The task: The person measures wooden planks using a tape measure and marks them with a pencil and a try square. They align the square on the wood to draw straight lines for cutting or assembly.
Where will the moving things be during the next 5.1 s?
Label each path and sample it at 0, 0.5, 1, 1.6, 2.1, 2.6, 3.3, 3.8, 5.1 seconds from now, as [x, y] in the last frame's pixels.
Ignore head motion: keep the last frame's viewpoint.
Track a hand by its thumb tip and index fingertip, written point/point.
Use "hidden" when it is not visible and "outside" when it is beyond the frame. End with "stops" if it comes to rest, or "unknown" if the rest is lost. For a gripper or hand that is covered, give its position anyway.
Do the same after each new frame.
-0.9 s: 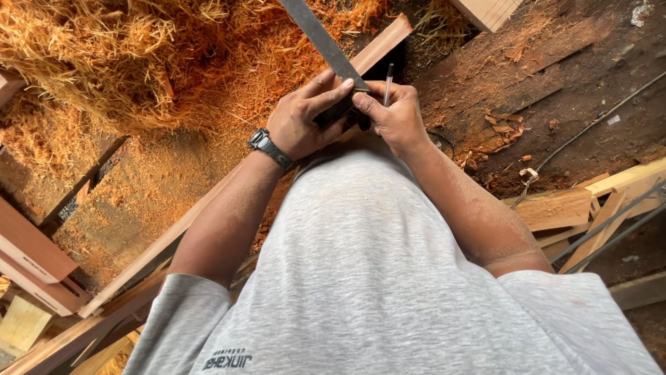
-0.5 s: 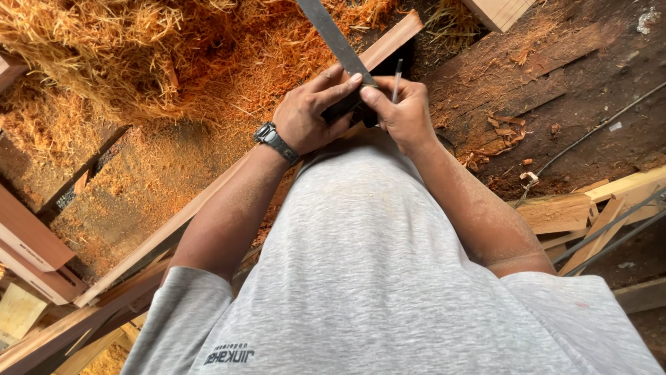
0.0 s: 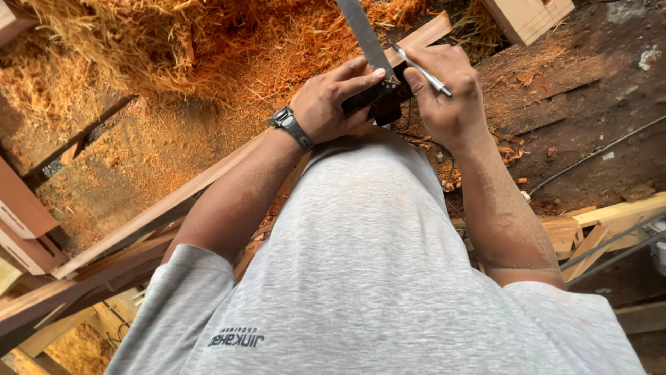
metal try square with black handle: [377, 55] [376, 57] [314, 113] [94, 245] [52, 291] [63, 248] [48, 238] [62, 227] [67, 230]
silver marking pen: [425, 72] [435, 109] [411, 111] [215, 179] [168, 201] [149, 185] [100, 242] [92, 243] hidden
left hand: [365, 108]/[384, 74] [365, 107]/[384, 75] [330, 113]/[307, 108] [127, 236]/[108, 237] [72, 297]/[79, 293] [78, 255]/[92, 250] [74, 271]/[71, 262] [88, 237]/[82, 231] [82, 238]/[86, 232]
right hand: [406, 70]/[405, 48] [416, 109]/[414, 94] [391, 102]/[415, 121] [215, 191]/[193, 175] [175, 206]/[168, 201] [163, 198]/[141, 180] [100, 244]/[87, 231] [96, 245]/[83, 237] [21, 243]/[32, 247]

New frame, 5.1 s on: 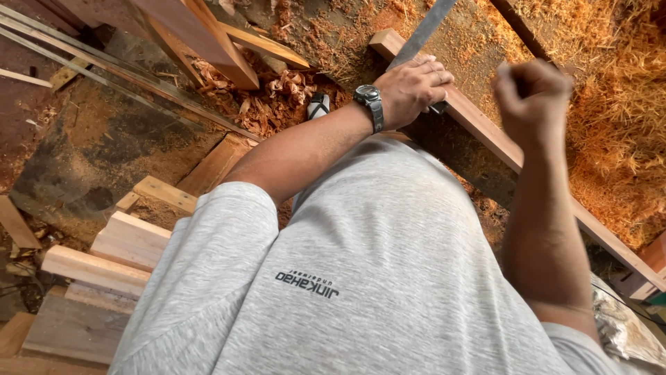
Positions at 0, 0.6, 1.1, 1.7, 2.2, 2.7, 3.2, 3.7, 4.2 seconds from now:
metal try square with black handle: [413, 46] [409, 48] [408, 50] [408, 51] [408, 51] [409, 50] [412, 44] [516, 91] [636, 234]
silver marking pen: hidden [417, 24] [416, 26] [414, 29] [413, 31] [421, 22] [429, 13] [568, 126] [581, 232]
left hand: [435, 93]/[446, 95] [429, 99]/[449, 88] [432, 92]/[448, 90] [431, 95]/[442, 95] [430, 101]/[447, 91] [432, 96]/[443, 97] [434, 94]/[443, 97] [507, 151]/[526, 149] [579, 261]/[600, 253]
right hand: [499, 69]/[495, 89] [416, 12]/[420, 27] [417, 16]/[420, 26] [420, 11]/[426, 26] [417, 16]/[423, 27] unknown

